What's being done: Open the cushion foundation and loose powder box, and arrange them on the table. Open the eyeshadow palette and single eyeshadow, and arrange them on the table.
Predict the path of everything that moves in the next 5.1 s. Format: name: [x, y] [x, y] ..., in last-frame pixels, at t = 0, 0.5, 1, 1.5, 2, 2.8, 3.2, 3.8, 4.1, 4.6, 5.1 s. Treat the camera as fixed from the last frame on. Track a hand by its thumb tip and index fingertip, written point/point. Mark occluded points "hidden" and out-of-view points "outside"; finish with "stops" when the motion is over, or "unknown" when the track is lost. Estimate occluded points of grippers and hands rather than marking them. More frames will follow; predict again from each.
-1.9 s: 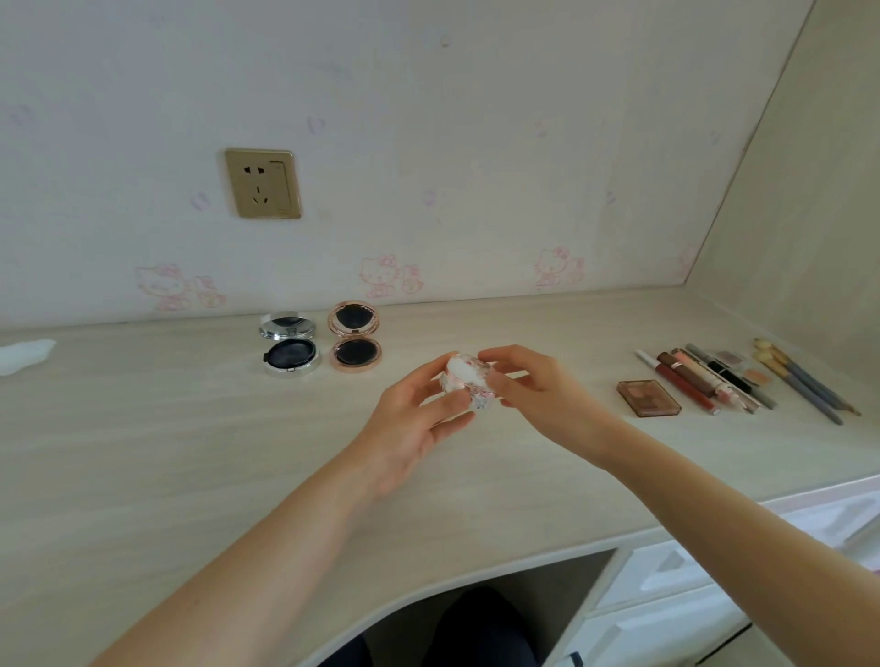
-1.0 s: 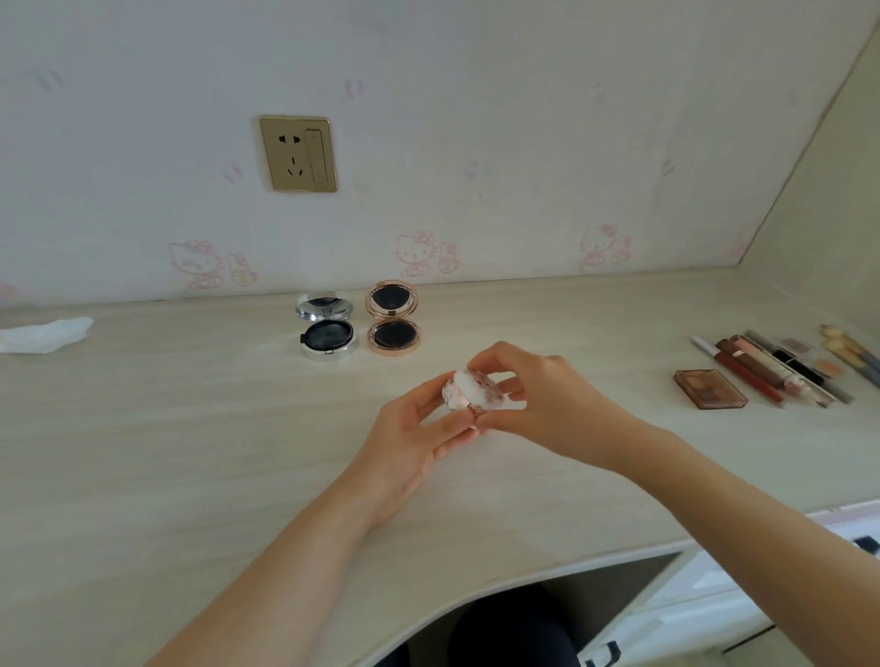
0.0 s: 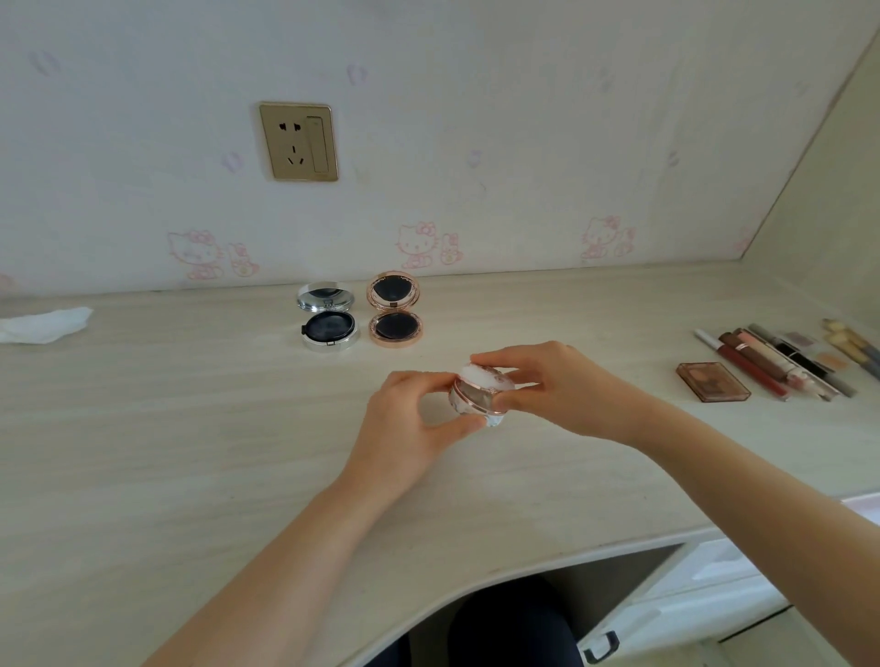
white and rose-gold round powder compact: [480, 396] [477, 410] [475, 404] [475, 402] [474, 402] [474, 374] [469, 334] [459, 313] stops
left hand: [483, 419]/[472, 377] [478, 439]/[471, 391] [479, 441]/[473, 403] [479, 440]/[464, 405] [488, 436]/[465, 400] [475, 391]/[468, 363] [463, 364]/[464, 325] [462, 352]/[448, 310] [460, 354]/[444, 309] [459, 355]/[442, 309] [471, 349]/[469, 305]
right hand: [494, 396]/[468, 358] [478, 388]/[458, 364] [478, 358]/[456, 345] [472, 362]/[453, 349] [493, 406]/[503, 353] [476, 393]/[493, 337] [469, 351]/[485, 305] [463, 333]/[474, 289] [463, 330]/[476, 287] [463, 330]/[472, 289] [507, 346]/[511, 307]

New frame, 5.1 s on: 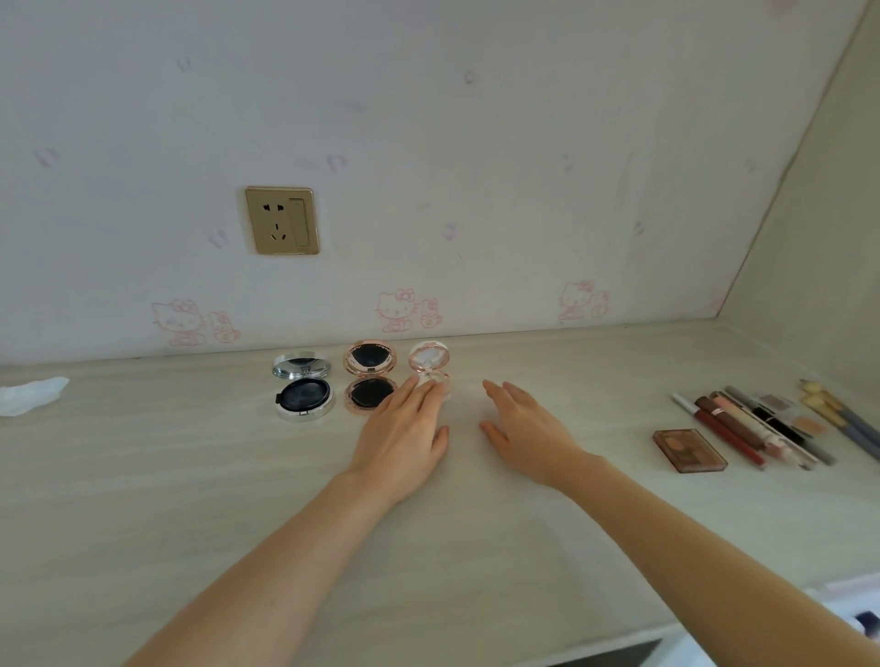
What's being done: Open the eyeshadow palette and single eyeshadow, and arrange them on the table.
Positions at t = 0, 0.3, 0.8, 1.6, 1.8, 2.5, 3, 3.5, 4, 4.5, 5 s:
brown four-pan eyeshadow palette: [689, 450] [689, 450] [689, 450] [691, 452] [688, 451] [624, 412] [505, 429] [413, 466] [406, 475] [417, 484] [413, 488]
left hand: [445, 420]/[443, 374] [524, 445]/[521, 412] [658, 473]/[654, 448] [689, 461]/[670, 433] [686, 461]/[671, 434] [620, 404]/[600, 392] [488, 411]/[508, 411] [395, 453]/[428, 458] [419, 502]/[397, 427] [424, 507]/[419, 442] [403, 478]/[431, 471]
right hand: [483, 415]/[488, 374] [570, 447]/[568, 399] [723, 484]/[712, 440] [711, 465]/[690, 418] [709, 463]/[687, 421] [643, 420]/[625, 402] [508, 460]/[513, 401] [419, 500]/[413, 419] [399, 467]/[384, 438] [407, 474]/[407, 452] [394, 530]/[384, 442]

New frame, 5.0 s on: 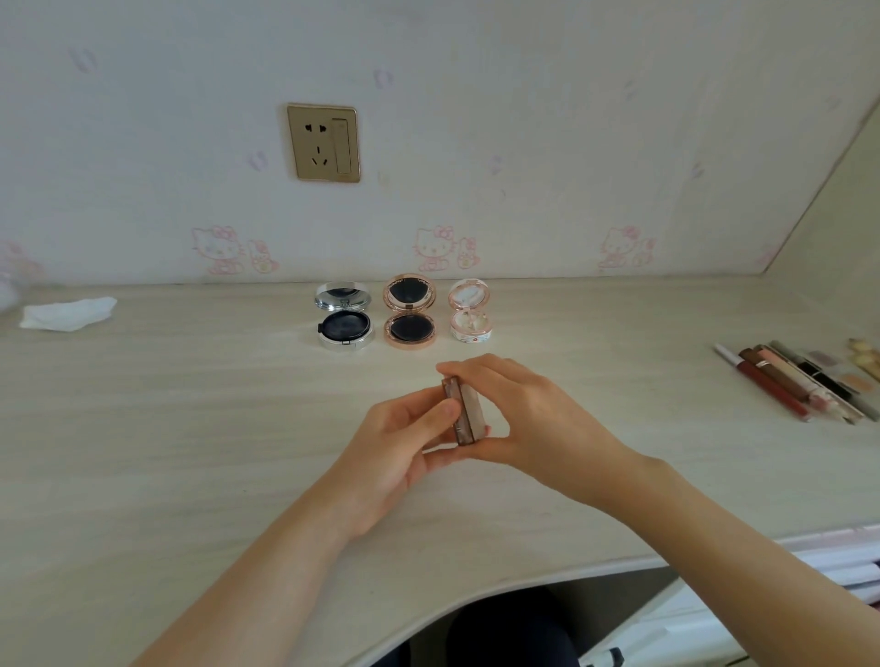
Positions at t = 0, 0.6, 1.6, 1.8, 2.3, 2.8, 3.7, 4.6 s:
brown four-pan eyeshadow palette: [463, 410] [449, 394] [409, 425] [407, 426] [403, 431] [403, 426] [378, 409] [337, 369]
left hand: [455, 399]/[479, 396] [426, 378]/[469, 390] [392, 455]/[395, 434] [390, 459]/[394, 438] [392, 456]/[392, 438] [391, 456]/[389, 439] [367, 440]/[370, 412] [344, 410]/[316, 361]
right hand: [446, 446]/[436, 365] [482, 385]/[458, 356] [435, 371]/[415, 381] [434, 370]/[411, 379] [433, 386]/[409, 388] [432, 368]/[412, 386] [403, 431]/[397, 388] [365, 391]/[365, 376]

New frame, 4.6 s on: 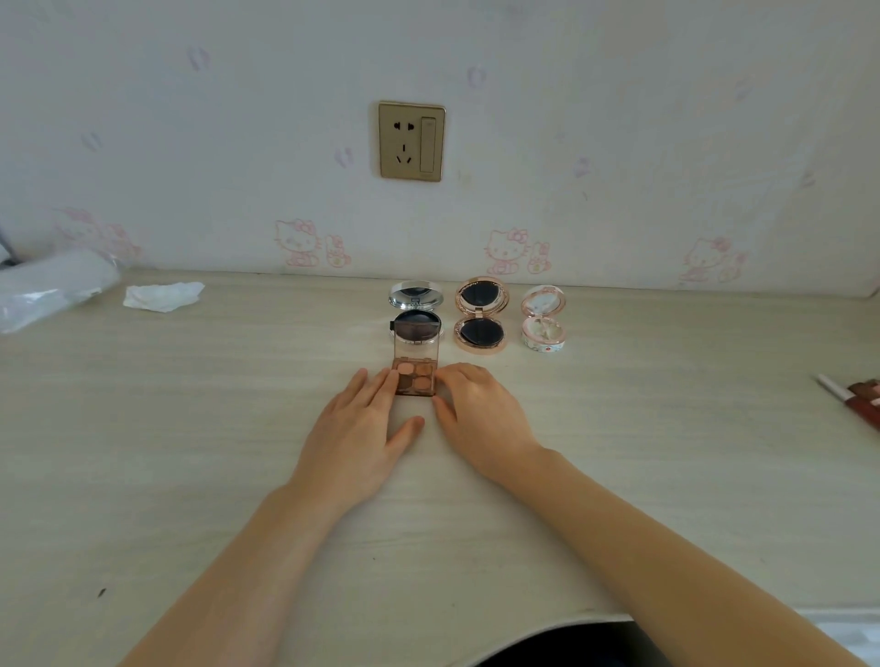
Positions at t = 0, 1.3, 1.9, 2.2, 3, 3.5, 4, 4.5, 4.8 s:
mauve single eyeshadow in clear case: outside outside outside outside outside outside outside [701, 409] [629, 417]
left hand: [418, 411]/[392, 359] [666, 452]/[667, 430] outside outside outside outside [867, 373]/[856, 383] [695, 396]/[716, 411] [622, 405]/[636, 415]
right hand: [439, 393]/[437, 377] [741, 465]/[731, 419] outside outside outside outside [869, 404]/outside [690, 429]/[695, 365] [620, 439]/[618, 376]

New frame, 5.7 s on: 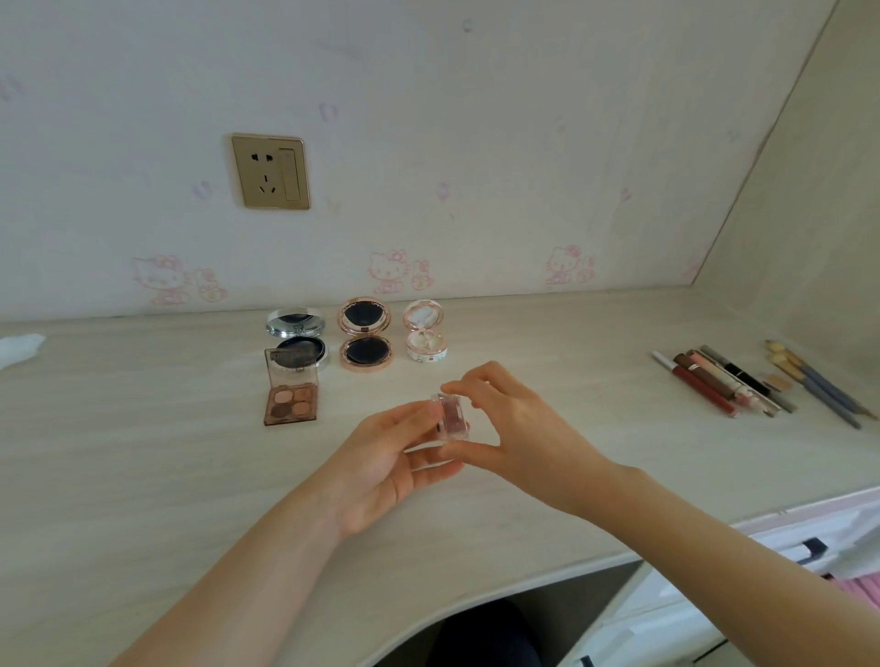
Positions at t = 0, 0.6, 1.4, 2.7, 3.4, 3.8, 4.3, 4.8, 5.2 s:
mauve single eyeshadow in clear case: [451, 417] [450, 422] [447, 428] [445, 422] [440, 413] [429, 412] [417, 410] [393, 435] [385, 431]
left hand: [440, 405]/[463, 412] [440, 412]/[459, 421] [435, 411]/[459, 418] [427, 413]/[430, 410] [429, 399]/[426, 381] [419, 400]/[440, 398] [404, 394]/[422, 399] [388, 446]/[383, 438] [379, 442]/[376, 438]
right hand: [437, 444]/[434, 385] [449, 443]/[439, 397] [446, 455]/[434, 404] [454, 446]/[429, 390] [442, 408]/[442, 398] [442, 413]/[426, 379] [447, 371]/[430, 376] [401, 393]/[391, 400] [382, 393]/[379, 401]

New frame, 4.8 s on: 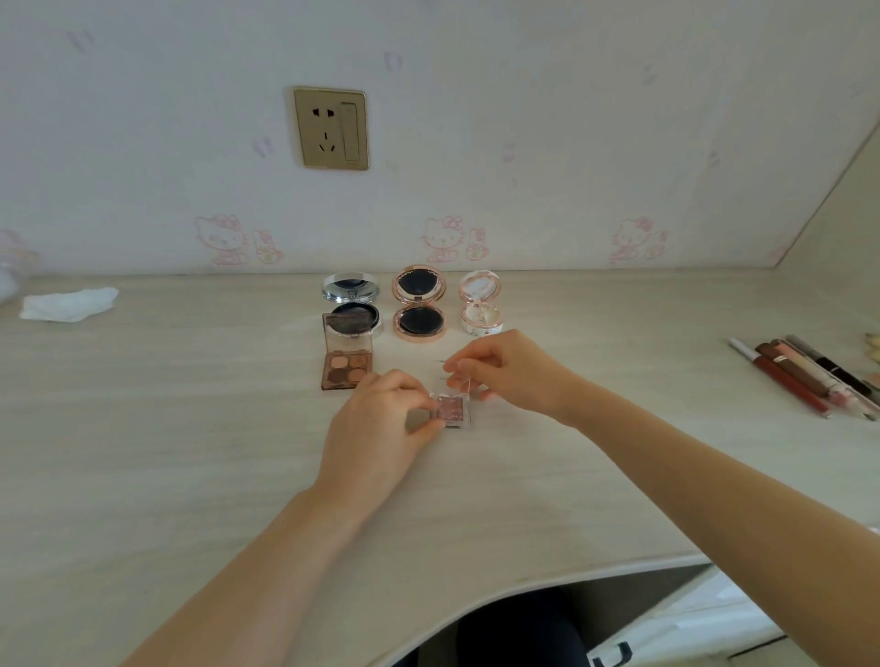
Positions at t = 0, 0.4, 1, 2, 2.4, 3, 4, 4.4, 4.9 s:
mauve single eyeshadow in clear case: [451, 408] [443, 403] [444, 403] [429, 372] [426, 368] [425, 367] hidden hidden hidden
left hand: [445, 419]/[440, 410] [435, 414]/[432, 409] [433, 413]/[432, 409] [402, 399]/[411, 392] [407, 379]/[416, 366] [526, 394]/[537, 377] [870, 367]/[875, 364] [877, 356]/[849, 346] outside
right hand: [459, 366]/[448, 372] [440, 364]/[436, 372] [466, 355]/[458, 342] [447, 375]/[442, 360] [445, 374]/[440, 356] [598, 397]/[586, 368] outside outside outside

